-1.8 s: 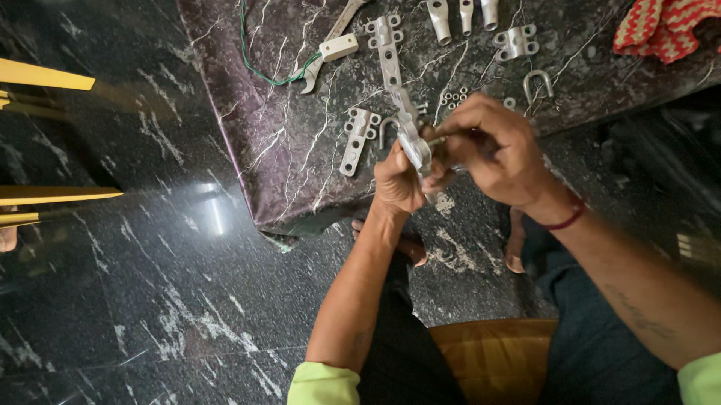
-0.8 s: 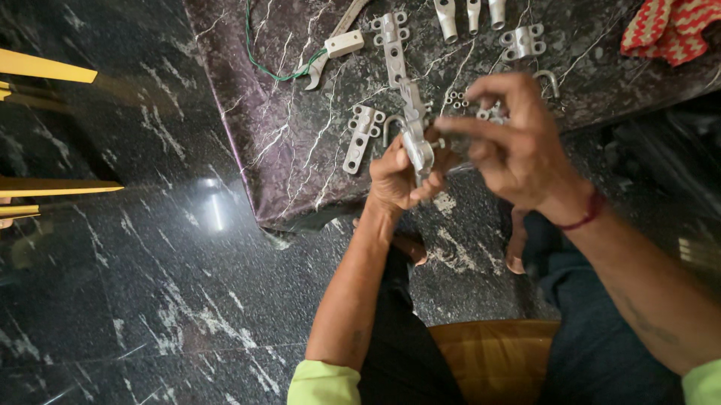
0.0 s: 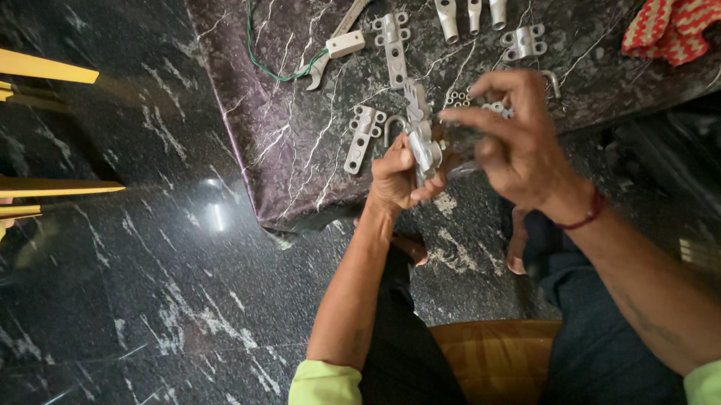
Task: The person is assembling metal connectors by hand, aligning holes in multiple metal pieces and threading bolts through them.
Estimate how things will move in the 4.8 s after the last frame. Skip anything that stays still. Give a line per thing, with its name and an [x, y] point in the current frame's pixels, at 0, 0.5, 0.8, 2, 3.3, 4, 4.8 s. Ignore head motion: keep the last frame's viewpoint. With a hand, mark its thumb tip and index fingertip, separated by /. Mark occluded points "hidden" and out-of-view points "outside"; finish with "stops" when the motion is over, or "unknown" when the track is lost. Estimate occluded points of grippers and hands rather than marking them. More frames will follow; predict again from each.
four-hole metal clamp plate: [427, 152] [446, 147] [462, 143] [467, 133] [487, 130] [489, 124] [482, 119]
left hand: [409, 156]/[437, 141] [424, 155]/[449, 152] [439, 151]/[456, 149] [441, 144]/[452, 146] [460, 149]/[459, 152] [464, 145]/[458, 150] [454, 135]/[456, 135]
right hand: [480, 157]/[446, 127] [459, 145]/[456, 146] [472, 135]/[470, 138] [460, 131]/[453, 139] [461, 133]/[463, 135] [460, 136]/[459, 132] [467, 114]/[457, 113]

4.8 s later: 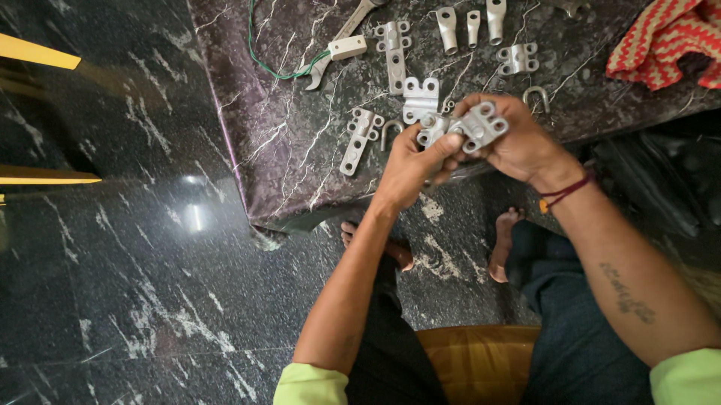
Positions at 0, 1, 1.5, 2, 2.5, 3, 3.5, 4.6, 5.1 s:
bolted metal connector assembly: [428, 120] [433, 108] stops
left hand: [454, 140]/[453, 141] [445, 125]/[440, 116] [448, 125]/[438, 113] [447, 126]/[439, 114] [450, 128]/[441, 113] [451, 128]/[440, 110] [449, 126]/[437, 112] stops
right hand: [467, 121]/[456, 119] [482, 118]/[471, 105] [469, 111]/[464, 114] [480, 117]/[465, 107] [491, 103]/[473, 101] [483, 103]/[467, 107] [475, 93]/[460, 109] [477, 103]/[459, 105] [477, 106]/[459, 105]

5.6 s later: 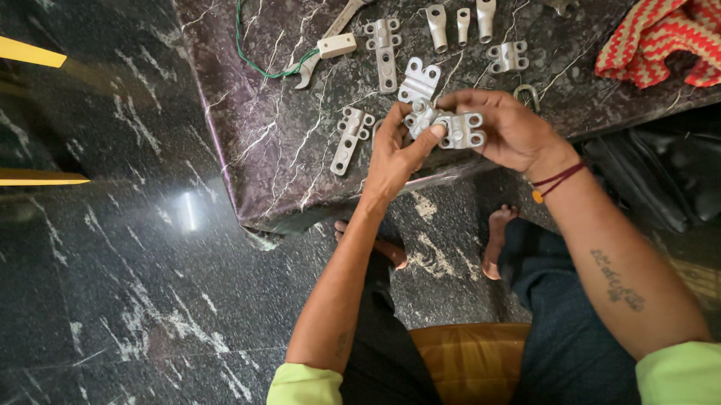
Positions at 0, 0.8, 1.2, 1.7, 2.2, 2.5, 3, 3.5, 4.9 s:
bolted metal connector assembly: [420, 108] [422, 108] [422, 108] [420, 109] [400, 103] [398, 103] [401, 100] [395, 110] [392, 113]
four-hole metal clamp plate: [463, 130] [463, 132] [464, 133] [462, 132] [447, 109] [445, 107] [471, 93] [464, 102] [444, 107]
left hand: [440, 128]/[425, 111] [440, 129]/[427, 113] [441, 131]/[427, 113] [442, 131]/[426, 111] [423, 117]/[406, 111] [419, 118]/[404, 109] [418, 118]/[412, 103] [424, 121]/[417, 103] [417, 122]/[406, 106]
right hand: [467, 105]/[449, 104] [459, 94]/[446, 117] [470, 109]/[452, 106] [457, 108]/[450, 119] [464, 95]/[445, 109] [440, 109]/[440, 109] [478, 84]/[476, 97] [465, 92]/[462, 101] [432, 135]/[425, 113]

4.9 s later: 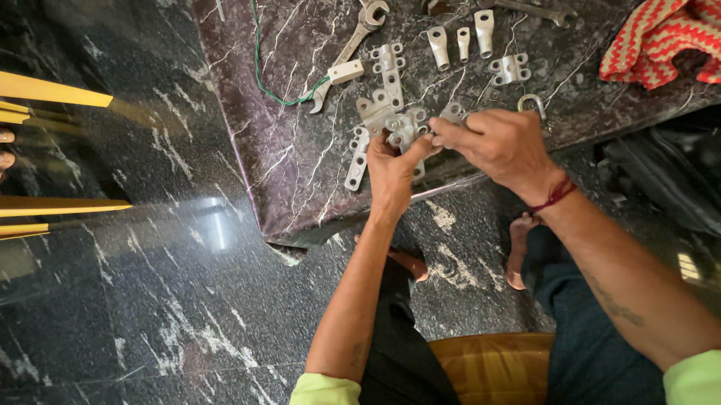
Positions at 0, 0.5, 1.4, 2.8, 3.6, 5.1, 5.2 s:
bolted metal connector assembly: [400, 127] [391, 126] [388, 124] [420, 128] [416, 131] [407, 129] [406, 129]
four-hole metal clamp plate: [451, 119] [449, 125] [443, 138] [460, 99] [455, 104] [443, 103] [442, 102]
steel bolt: hidden [507, 107] hidden hidden [445, 130] [432, 123] [432, 122]
left hand: [425, 135]/[414, 120] [421, 132]/[409, 120] [415, 135]/[403, 120] [436, 140]/[439, 129] [441, 142]/[438, 116] [427, 137]/[430, 131] [427, 136]/[429, 131]
right hand: [440, 146]/[432, 126] [518, 85]/[521, 89] [456, 152]/[455, 112] [454, 113]/[448, 113] [461, 114]/[436, 120] [492, 123]/[480, 105] [487, 119]/[474, 105]

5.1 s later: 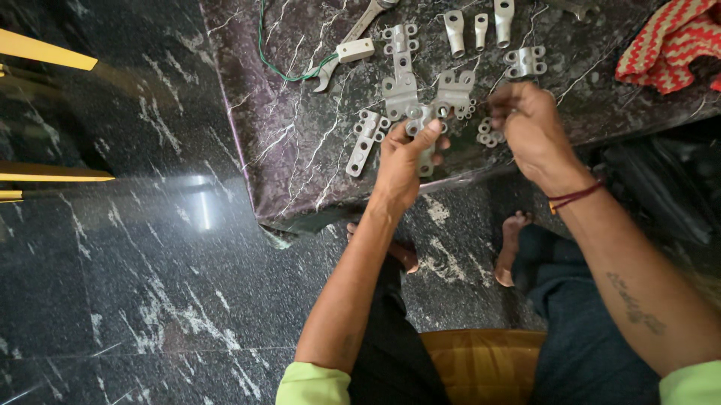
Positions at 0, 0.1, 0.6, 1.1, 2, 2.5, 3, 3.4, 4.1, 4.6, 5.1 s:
bolted metal connector assembly: [416, 116] [415, 116] [416, 114] [419, 112] [429, 121] [431, 121] [432, 123] [428, 123] [409, 119] [402, 117] [409, 122]
four-hole metal clamp plate: [455, 91] [454, 90] [450, 88] [445, 88] [472, 98] [477, 101] [484, 105] [474, 101] [449, 94] [439, 92] [454, 106]
steel bolt: [443, 111] [442, 111] [445, 108] hidden hidden [461, 118] [464, 120] [457, 117] [503, 87] [492, 101] [475, 114]
left hand: [437, 125]/[439, 120] [436, 125]/[438, 120] [440, 127]/[440, 127] [445, 125]/[440, 118] [453, 135]/[455, 126] [447, 137]/[457, 118] [450, 137]/[463, 127] [443, 134]/[454, 114] [434, 129]/[435, 120] [428, 126]/[428, 122] [442, 130]/[436, 130]
right hand: [501, 117]/[491, 97] [496, 112]/[485, 96] [502, 101]/[501, 86] [496, 97]/[488, 92] [462, 114]/[459, 94] [488, 107]/[466, 104] [486, 113]/[458, 117] [505, 80]/[487, 98] [533, 74]/[521, 90] [512, 84]/[505, 91] [488, 103]/[485, 103]

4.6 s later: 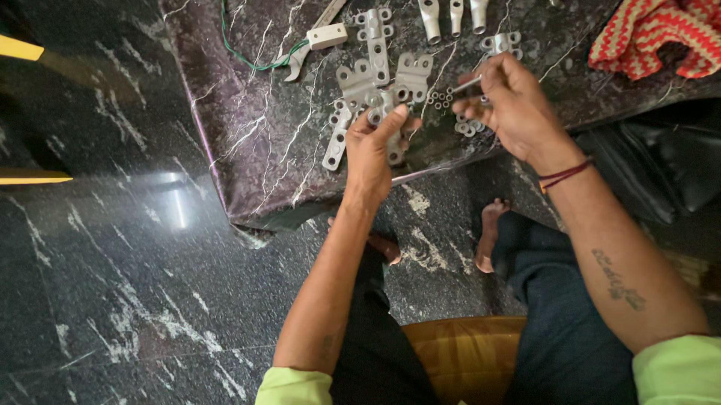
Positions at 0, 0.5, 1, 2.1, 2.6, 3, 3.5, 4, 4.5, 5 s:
bolted metal connector assembly: [376, 104] [384, 108] [398, 111] [386, 97] [376, 96] [384, 97] stops
four-hole metal clamp plate: [412, 77] [427, 91] [445, 120] [445, 120] [445, 120] [445, 120] [445, 120] [445, 120] [445, 120] hidden
steel bolt: [465, 85] [449, 99] [464, 102] [427, 108] [420, 98] [426, 105] [430, 108] [433, 108] [429, 103] hidden
left hand: [402, 112]/[402, 108] [416, 116]/[411, 116] [427, 119]/[424, 115] [430, 117]/[400, 98] [416, 112]/[408, 105] [424, 121]/[411, 123] [424, 122]/[415, 119] [426, 124]/[416, 122] [422, 119]/[414, 112] [423, 122]/[415, 119]
right hand: [485, 68]/[478, 75] [462, 88]/[458, 88] [469, 80]/[468, 85] [431, 109]/[431, 112] [477, 90]/[482, 83] [479, 107]/[481, 96] [456, 89]/[450, 93] [453, 96]/[439, 91] [436, 104]/[422, 103] [433, 114]/[425, 120]

